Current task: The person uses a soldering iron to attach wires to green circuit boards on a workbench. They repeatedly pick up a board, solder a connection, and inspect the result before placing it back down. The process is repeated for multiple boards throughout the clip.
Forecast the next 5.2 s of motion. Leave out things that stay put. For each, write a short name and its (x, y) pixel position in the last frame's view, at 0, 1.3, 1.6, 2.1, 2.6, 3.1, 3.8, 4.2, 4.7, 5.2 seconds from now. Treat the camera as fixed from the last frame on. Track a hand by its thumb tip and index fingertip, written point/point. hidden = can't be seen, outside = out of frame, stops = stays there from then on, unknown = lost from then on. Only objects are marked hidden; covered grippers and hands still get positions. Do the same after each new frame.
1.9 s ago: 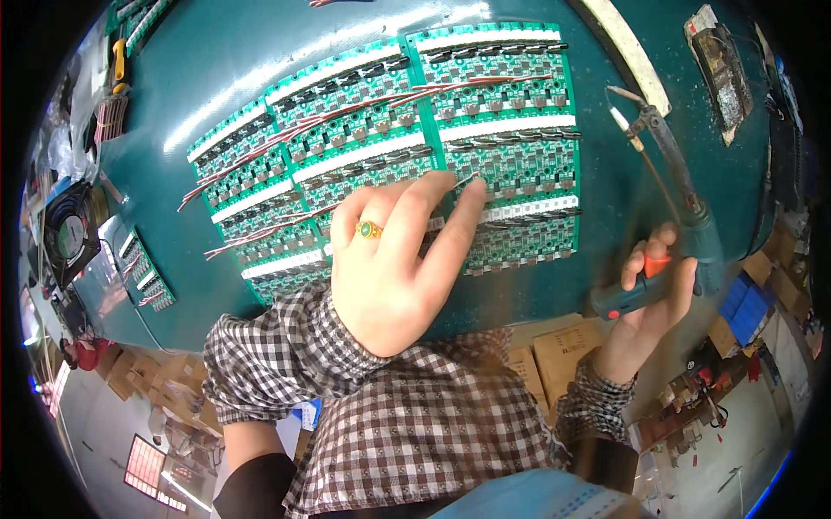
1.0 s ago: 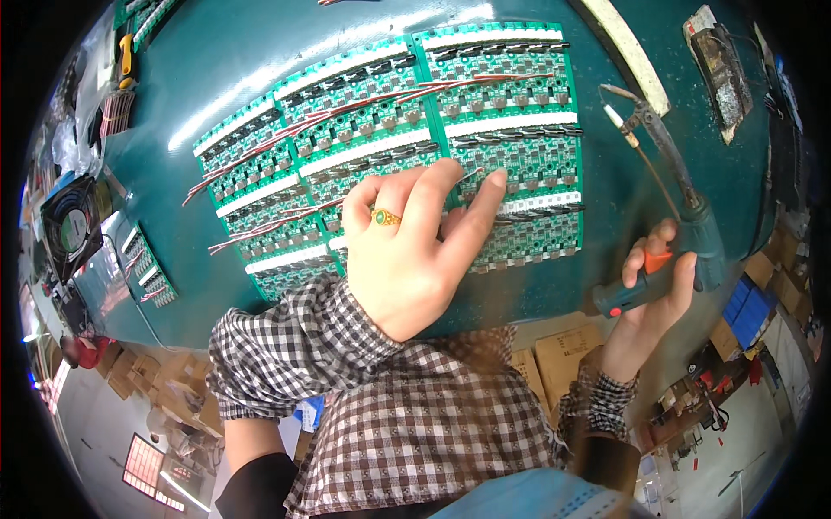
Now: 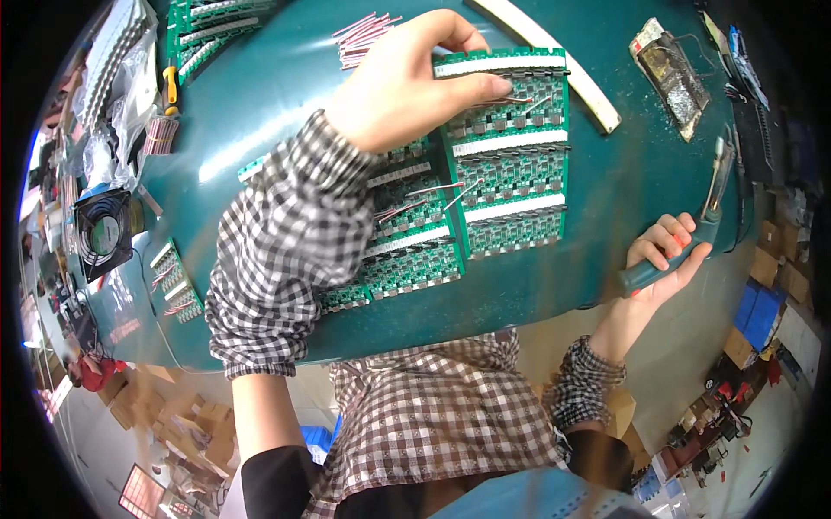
green circuit board panel with wires: (509, 153) (547, 169) (544, 172) (543, 170) (540, 173) (537, 174) (532, 175) (531, 177) (529, 181) (520, 195)
teal soldering gun with orange trigger: (705, 231) hidden hidden hidden hidden (703, 214) (702, 216) (703, 217) stops
left hand: (488, 92)/(469, 61) (359, 177)/(342, 123) (353, 174)/(342, 122) (356, 171)/(346, 122) (357, 165)/(350, 121) (364, 166)/(356, 122) (373, 164)/(362, 122) (377, 165)/(365, 123) (383, 159)/(373, 123) (458, 131)/(441, 101)
right hand: (708, 250)/(689, 227) (698, 228)/(679, 205) (699, 228)/(679, 204) (699, 229)/(680, 206) (698, 230)/(680, 206) (699, 231)/(682, 209) (701, 236)/(684, 214) (703, 239)/(686, 216) stops

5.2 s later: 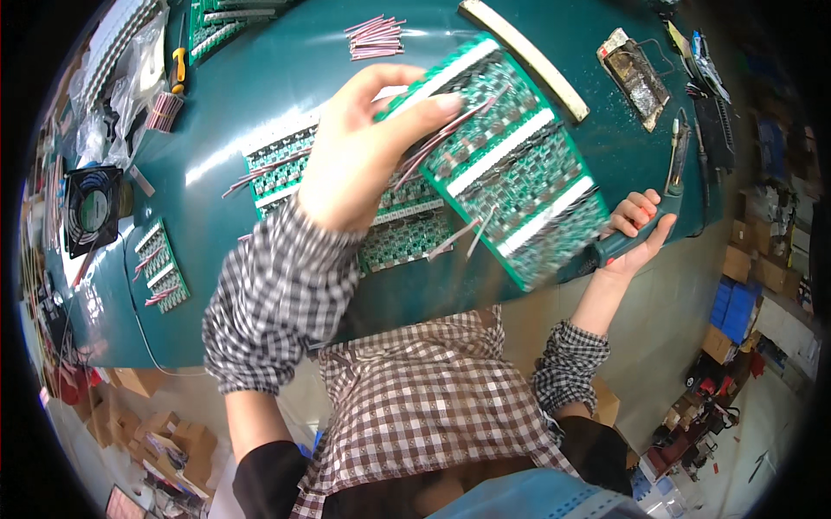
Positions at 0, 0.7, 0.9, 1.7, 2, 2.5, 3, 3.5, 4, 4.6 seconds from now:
green circuit board panel with wires: (506, 162) (475, 162) stops
teal soldering gun with orange trigger: (671, 202) (670, 208) (669, 207) (661, 209) (638, 231) (704, 195) (657, 250) (634, 251) (626, 239) (627, 229)
left hand: (455, 107)/(437, 87) (452, 95)/(449, 73) (456, 96)/(453, 75) (443, 120)/(440, 98) (431, 189)/(432, 178) (426, 183)/(427, 181) (552, 170)/(552, 159) (531, 156)/(540, 157) (532, 152)/(540, 156) (504, 159)/(504, 147)
right hand: (676, 222)/(658, 200) (673, 228)/(654, 206) (673, 228)/(654, 206) (666, 227)/(639, 208) (636, 251)/(613, 231) (702, 214)/(697, 195) (656, 273)/(630, 247) (636, 277)/(603, 253) (635, 260)/(600, 249) (637, 246)/(603, 241)

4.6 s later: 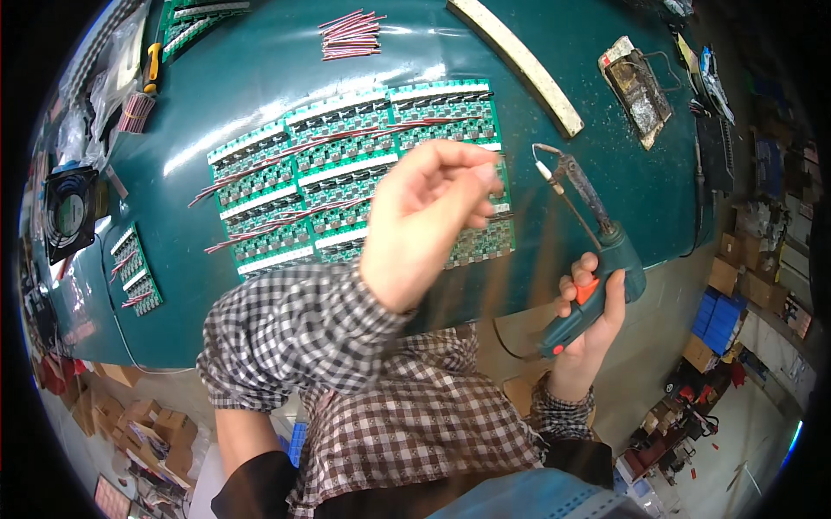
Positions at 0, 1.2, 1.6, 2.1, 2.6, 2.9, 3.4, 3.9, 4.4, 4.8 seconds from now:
teal soldering gun with orange trigger: (615, 252) (581, 299) (574, 298) (573, 296) (572, 295) (571, 295) (572, 293) stops
left hand: (489, 177)/(491, 161) (416, 196)/(414, 191) stops
right hand: (624, 270)/(589, 263) (537, 327)/(558, 299) (528, 329)/(558, 295) (528, 327)/(556, 296) (529, 326)/(553, 299) (529, 324)/(552, 299) (529, 323)/(551, 300) stops

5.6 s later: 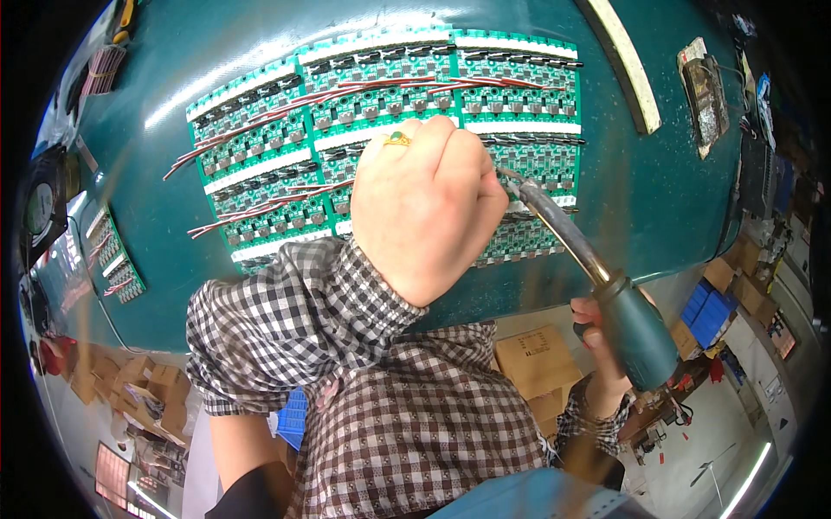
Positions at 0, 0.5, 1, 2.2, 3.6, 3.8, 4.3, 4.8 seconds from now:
green circuit board panel with wires: (521, 145) (521, 145) (521, 145) (521, 145) (573, 209) (567, 207) (548, 202) (544, 197)
teal soldering gun with orange trigger: (621, 301) (619, 302) (623, 303) (670, 254) (756, 305) (765, 320) (768, 325) (768, 329)
left hand: (473, 172)/(473, 172) (470, 170)/(474, 172) (467, 170)/(471, 170) (417, 156)/(438, 118) (371, 206)/(353, 106) (368, 241)/(345, 137) (342, 251)/(329, 151) (328, 259)/(312, 157)
right hand: (572, 328)/(589, 303) (571, 328)/(590, 301) (577, 330)/(595, 302) (671, 287)/(645, 250) (699, 344)/(738, 263) (697, 317)/(752, 276) (699, 321)/(749, 279) (695, 325)/(750, 285)

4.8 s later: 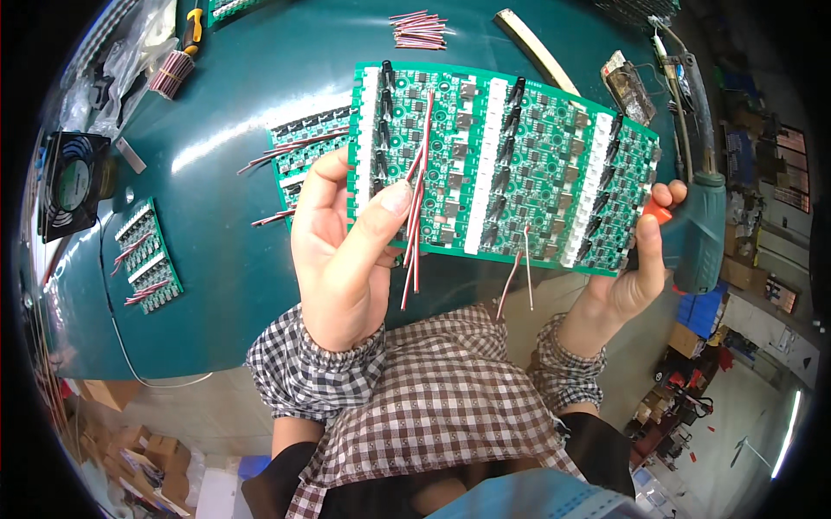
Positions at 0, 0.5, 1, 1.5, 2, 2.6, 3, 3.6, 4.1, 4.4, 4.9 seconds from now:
green circuit board panel with wires: (512, 170) (511, 173) (511, 174) (511, 170) (521, 177) (489, 159) stops
teal soldering gun with orange trigger: (704, 201) (702, 202) (702, 202) (693, 209) (688, 221) (665, 228) (619, 198) (614, 208) (608, 213) stops
left hand: (397, 192)/(375, 148) (400, 190)/(382, 147) (402, 187)/(386, 145) (415, 201)/(381, 154) (440, 195)/(407, 151) (466, 132)/(445, 102) (453, 103)/(449, 71) (462, 99)/(465, 77) (460, 93)/(467, 79) (449, 92)/(462, 78) (453, 216)/(473, 186)
right hand: (645, 224)/(676, 186) (645, 228)/(674, 186) (645, 224)/(674, 187) (632, 229)/(670, 196) (632, 232)/(666, 207) (646, 230)/(649, 212) (607, 218)/(597, 192) (600, 229)/(592, 202) (593, 234)/(586, 208) stops

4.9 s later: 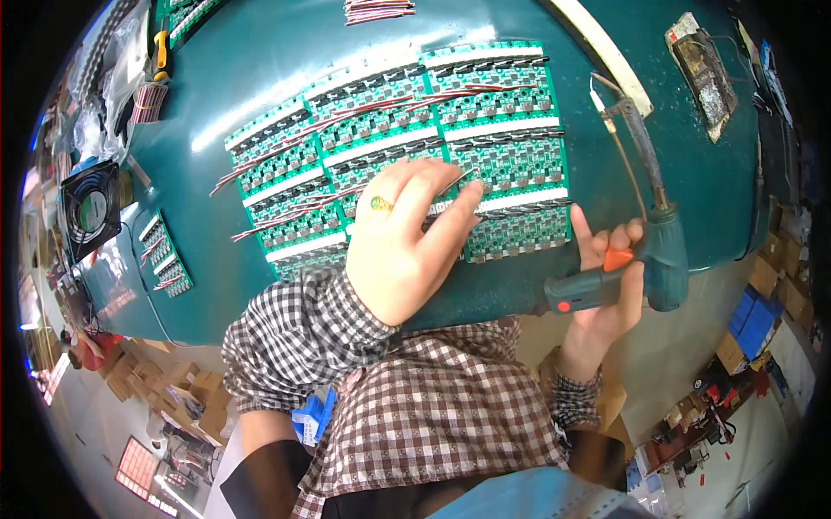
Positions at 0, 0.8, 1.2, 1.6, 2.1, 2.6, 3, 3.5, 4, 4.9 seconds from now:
green circuit board panel with wires: (500, 149) (500, 149) (500, 149) (500, 149) (500, 149) (500, 149) (500, 149) (500, 149) (515, 150) (529, 175)
teal soldering gun with orange trigger: (662, 239) (662, 243) (664, 243) (662, 241) (662, 242) (662, 243) (663, 242) (665, 249) (670, 256) (776, 333)
right hand: (639, 267)/(633, 225) (640, 276)/(635, 238) (642, 279)/(636, 240) (639, 279)/(634, 238) (640, 280)/(634, 239) (641, 279)/(635, 239) (641, 274)/(636, 238) (642, 282)/(639, 244) (651, 286)/(647, 248) (684, 307)/(756, 288)

